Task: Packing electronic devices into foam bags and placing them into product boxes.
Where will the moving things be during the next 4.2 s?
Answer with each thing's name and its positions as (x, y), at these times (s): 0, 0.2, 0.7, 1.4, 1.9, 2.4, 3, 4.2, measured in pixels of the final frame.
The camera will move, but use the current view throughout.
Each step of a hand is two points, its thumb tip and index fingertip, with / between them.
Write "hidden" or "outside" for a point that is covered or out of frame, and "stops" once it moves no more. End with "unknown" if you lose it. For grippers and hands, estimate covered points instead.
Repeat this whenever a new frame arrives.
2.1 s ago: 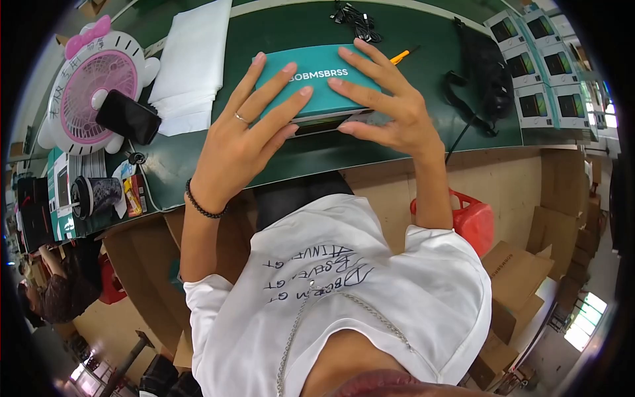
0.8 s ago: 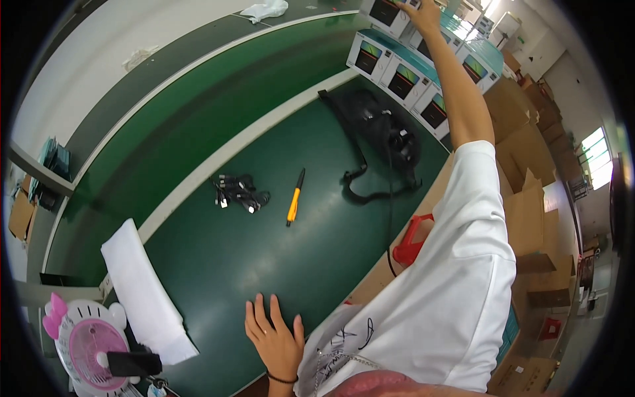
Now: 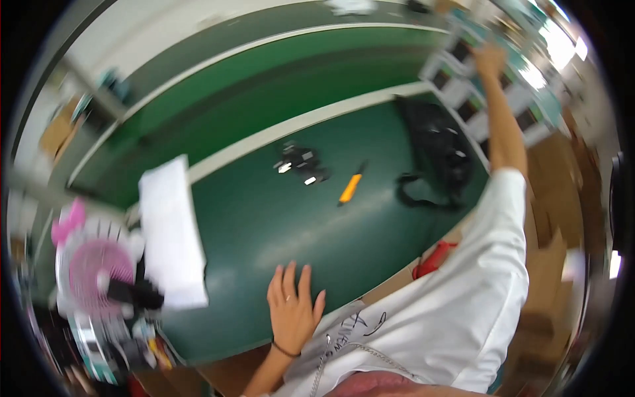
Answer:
left hand: (320, 295)/(306, 270) (332, 285)/(312, 259) (255, 201)/(253, 205) (249, 195)/(253, 195) (245, 197)/(247, 195) (244, 201)/(246, 202) stops
right hand: (470, 51)/(485, 39) (441, 30)/(458, 17) (234, 197)/(226, 185) (254, 188)/(243, 179) (252, 197)/(238, 187) (246, 202)/(233, 194) stops

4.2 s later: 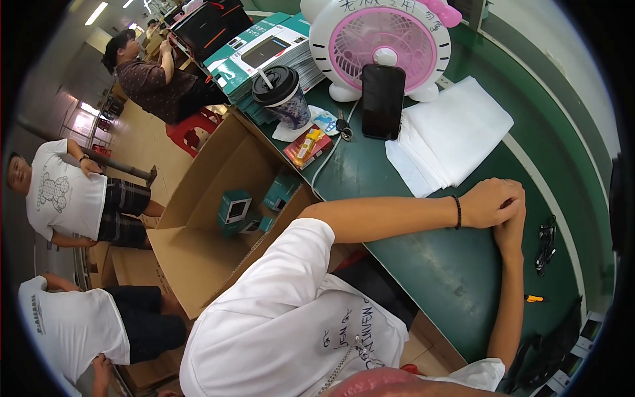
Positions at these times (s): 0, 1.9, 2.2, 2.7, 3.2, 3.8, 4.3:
black and orange speaker: hidden (437, 15) (547, 83) (529, 248) (519, 263) (514, 267) (514, 267)
white foam bag: (451, 135) (451, 135) (451, 135) (451, 135) (451, 135) (451, 135) (465, 141)
left hand: (516, 206)/(508, 206) (438, 9)/outside (536, 89)/(533, 54) (498, 220)/(523, 157) (490, 248)/(512, 172) (481, 258)/(506, 178) (451, 152)/(448, 126)
right hand: (498, 200)/(503, 186) (483, 190)/(485, 179) (514, 180)/(552, 175) (478, 236)/(538, 225) (526, 341)/(533, 342) (521, 310)/(527, 309) (512, 314)/(514, 312)

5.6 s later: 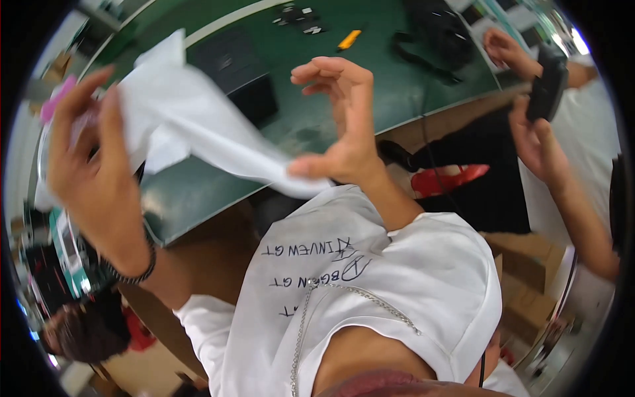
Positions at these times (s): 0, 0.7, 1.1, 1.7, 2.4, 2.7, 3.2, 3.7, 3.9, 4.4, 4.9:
white foam bag: (203, 119) (286, 159) (292, 145) (312, 132) (280, 166) (323, 194) (329, 158) (278, 83) (269, 71) (251, 79) (227, 62)
left hand: (113, 93)/(108, 74) (218, 161)/(217, 143) (240, 163)/(219, 135) (290, 157)/(261, 131) (204, 169)/(222, 145) (280, 255)/(267, 177) (332, 220)/(321, 199) (174, 72)/(188, 75) (213, 89)/(207, 90) (263, 125)/(211, 57) (253, 99)/(233, 66)
right hand: (291, 150)/(329, 53) (338, 112)/(329, 88) (350, 94)/(346, 77) (288, 192)/(299, 153) (378, 178)/(353, 164) (366, 161)/(362, 154) (341, 87)/(340, 99) (278, 30)/(267, 31) (281, 55)/(278, 39) (283, 117)/(248, 69) (265, 84)/(254, 40)

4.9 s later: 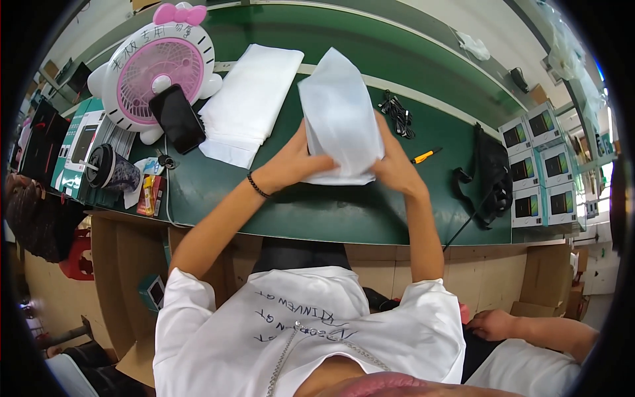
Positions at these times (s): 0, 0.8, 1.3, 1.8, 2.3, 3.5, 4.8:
black and orange speaker: hidden (367, 128) (354, 123) (361, 128) (360, 136) (379, 121) (370, 132)
white foam bag: (339, 119) (346, 152) (347, 143) (361, 129) (364, 132) (384, 117) (373, 129)
teal and white product box: (152, 292) (152, 292) (152, 292) (152, 292) (152, 292) (157, 286) (178, 267)
left hand: (337, 161)/(330, 119) (314, 151)/(318, 116) (289, 109)/(291, 74) (358, 137)/(357, 106) (367, 122)/(369, 98) (161, 291)/(145, 286) (173, 284)/(167, 280)
right hand: (353, 157)/(361, 112) (397, 134)/(394, 108) (432, 94)/(431, 80) (364, 139)/(381, 96) (379, 109)/(384, 91) (419, 97)/(420, 91) (408, 109)/(413, 104)

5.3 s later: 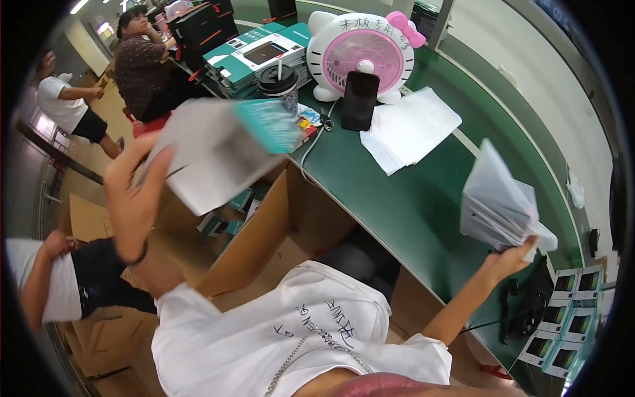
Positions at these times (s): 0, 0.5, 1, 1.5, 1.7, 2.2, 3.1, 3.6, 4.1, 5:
black and orange speaker: (499, 211) (568, 238) (503, 199) (491, 212) (487, 217) (484, 220) (481, 225) (485, 214) hidden hidden
white foam bag: (498, 203) (569, 233) (503, 194) (470, 203) (482, 215) (473, 201) (482, 218) (484, 208) (455, 199) hidden
teal and white product box: (228, 149) (467, 203) (448, 228) (471, 209) (471, 209) (471, 209) (471, 209) (471, 209) (471, 209) (465, 203)
coiled black cable: hidden hidden hidden hidden hidden hidden (497, 218) (529, 226) (486, 179) hidden
left hand: (177, 146)/(178, 133) (498, 159)/(508, 135) (440, 169)/(450, 164) (462, 191)/(469, 164) (456, 216)/(472, 204) (462, 241)/(472, 223) (465, 222)/(475, 207) (470, 244)/(491, 209) (470, 247)/(487, 223) (476, 259)/(480, 242)
right hand: (536, 238)/(532, 228) (571, 293)/(577, 275) (561, 223)/(561, 211) (477, 233)/(486, 210) (500, 236)/(510, 214) (488, 235)/(489, 211) (505, 218)/(512, 216) (528, 220)/(532, 223) (491, 187)/(499, 172) (491, 204)/(489, 194)

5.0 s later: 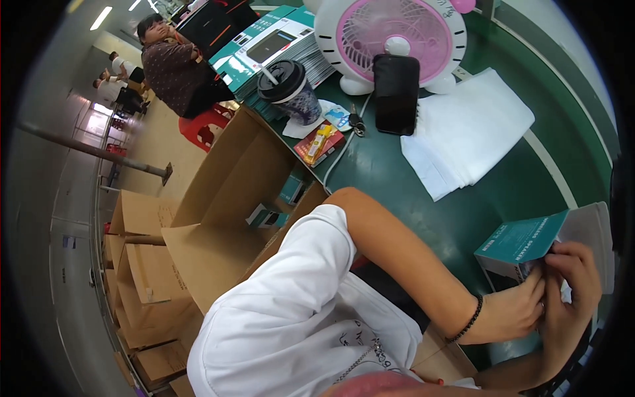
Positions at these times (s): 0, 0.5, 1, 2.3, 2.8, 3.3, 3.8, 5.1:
white foam bag: hidden hidden hidden hidden hidden (514, 248) (553, 281) hidden
teal and white product box: (526, 253) (527, 255) (527, 252) (529, 252) (528, 256) (544, 252) (545, 284) (529, 276)
left hand: (519, 321)/(532, 299) (515, 326)/(529, 302) (519, 319)/(532, 297) (514, 321)/(528, 304) (519, 324)/(532, 307) (513, 315)/(537, 291) (532, 279)/(547, 275) (516, 259)/(542, 263)
right hand: (555, 272)/(556, 261) (542, 276)/(549, 267) (552, 262)/(555, 249) (551, 261)/(552, 252) (552, 263)/(553, 260) (551, 261)/(551, 244) (569, 317)/(595, 279) (533, 302)/(548, 286)

